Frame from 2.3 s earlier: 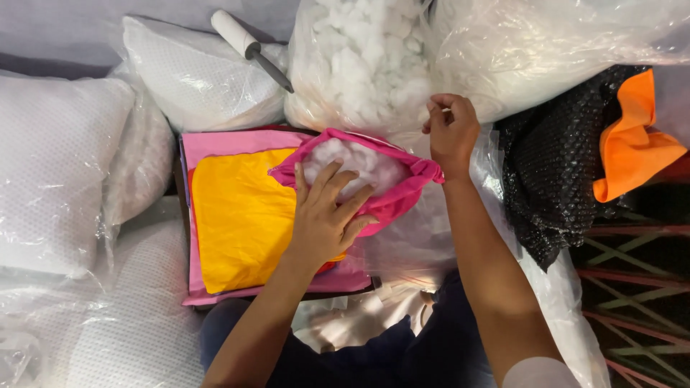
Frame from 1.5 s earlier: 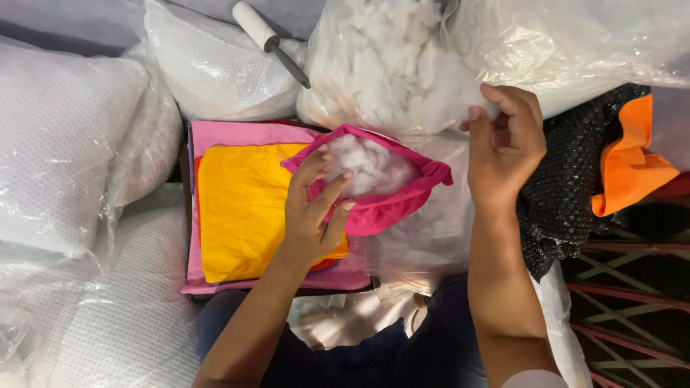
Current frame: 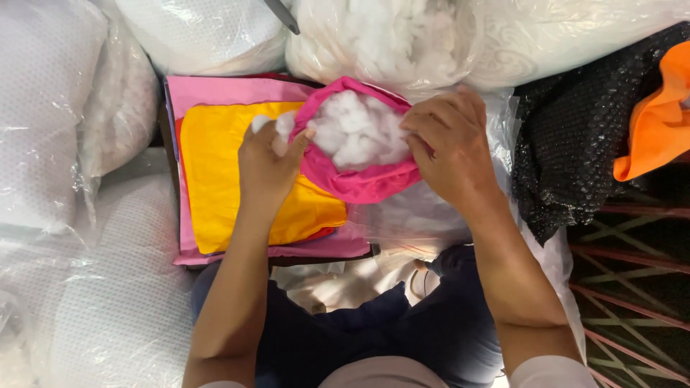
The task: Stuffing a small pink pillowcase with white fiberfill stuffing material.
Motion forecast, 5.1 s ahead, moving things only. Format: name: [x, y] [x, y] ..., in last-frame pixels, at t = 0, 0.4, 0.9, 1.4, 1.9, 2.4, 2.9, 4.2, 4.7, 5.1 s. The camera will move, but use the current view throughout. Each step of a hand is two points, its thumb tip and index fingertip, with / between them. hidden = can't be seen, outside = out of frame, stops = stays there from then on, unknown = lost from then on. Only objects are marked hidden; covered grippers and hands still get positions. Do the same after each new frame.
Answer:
small hot-pink pillowcase: [358, 142] [363, 143] [369, 141] [364, 142] [372, 139] [371, 141] [363, 141] [364, 136] [364, 136] [370, 142]
tuft of white fiberfill: [276, 129] [273, 129] [274, 129] [276, 133] [279, 133] [276, 133] [265, 132] [331, 144] [266, 108] [281, 108]
left hand: [315, 133]/[291, 131] [306, 129]/[298, 135] [306, 134]/[296, 140] [304, 131]/[291, 132] [306, 131]/[294, 132] [302, 133]/[292, 137] [295, 129]/[284, 133] [349, 140]/[326, 137] [278, 126]/[253, 81] [305, 136]/[264, 89]
right hand: [403, 129]/[405, 131] [425, 122]/[427, 117] [403, 157]/[412, 137] [405, 155]/[417, 132] [343, 182]/[333, 138] [338, 173]/[341, 128] [399, 168]/[392, 178] [363, 153]/[364, 143] [420, 129]/[426, 123] [383, 153]/[381, 155]

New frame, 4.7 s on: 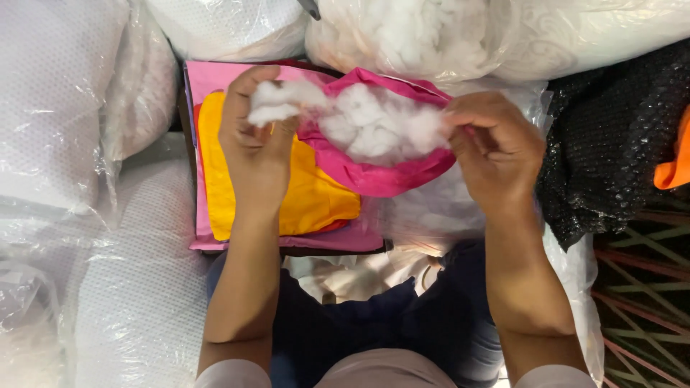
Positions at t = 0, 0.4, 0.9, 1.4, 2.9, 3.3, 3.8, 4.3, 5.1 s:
tuft of white fiberfill: [286, 101] [301, 101] [298, 99] [295, 99] hidden hidden hidden hidden hidden
left hand: [297, 120]/[275, 74] [323, 130]/[284, 81] [320, 125]/[289, 82] [325, 126]/[293, 69] [315, 123]/[316, 122] [316, 123]/[316, 99] [344, 151]/[320, 102] [350, 136]/[313, 94] [339, 121]/[308, 90]
right hand: [443, 127]/[450, 122] [403, 152]/[401, 153] [391, 164]/[388, 159] [409, 165]/[415, 138] [344, 174]/[339, 149] [343, 171]/[343, 136] [379, 153]/[357, 139] [363, 176]/[370, 156] [372, 175]/[365, 143]

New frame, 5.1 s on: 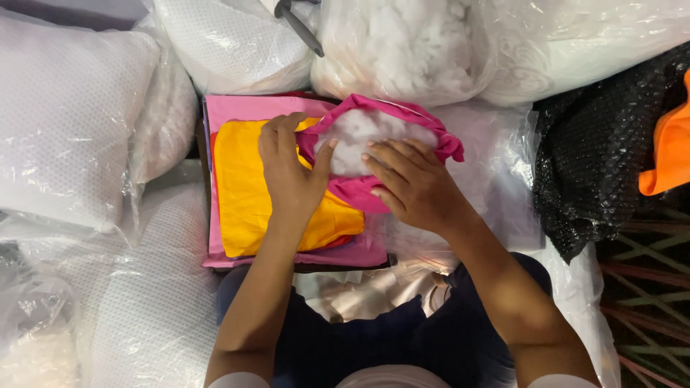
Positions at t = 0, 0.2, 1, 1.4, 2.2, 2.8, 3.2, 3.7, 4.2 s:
small hot-pink pillowcase: [377, 151] [381, 153] [393, 157] [390, 156] [390, 161] [389, 161] [376, 165] [385, 159] [370, 163]
left hand: [337, 140]/[308, 114] [398, 194]/[377, 138] [367, 174]/[362, 133] [321, 140]/[306, 142] [321, 151]/[311, 142] [320, 157]/[318, 142] [290, 151]/[302, 146] [314, 152]/[309, 143] [301, 158]/[301, 141]
right hand: [367, 188]/[360, 159] [437, 142]/[445, 114] [469, 130]/[469, 140] [475, 127]/[478, 133] [455, 155]/[470, 142] [462, 153]/[467, 150] [466, 159]/[475, 151] [467, 158]/[480, 160] [463, 161]/[448, 151]

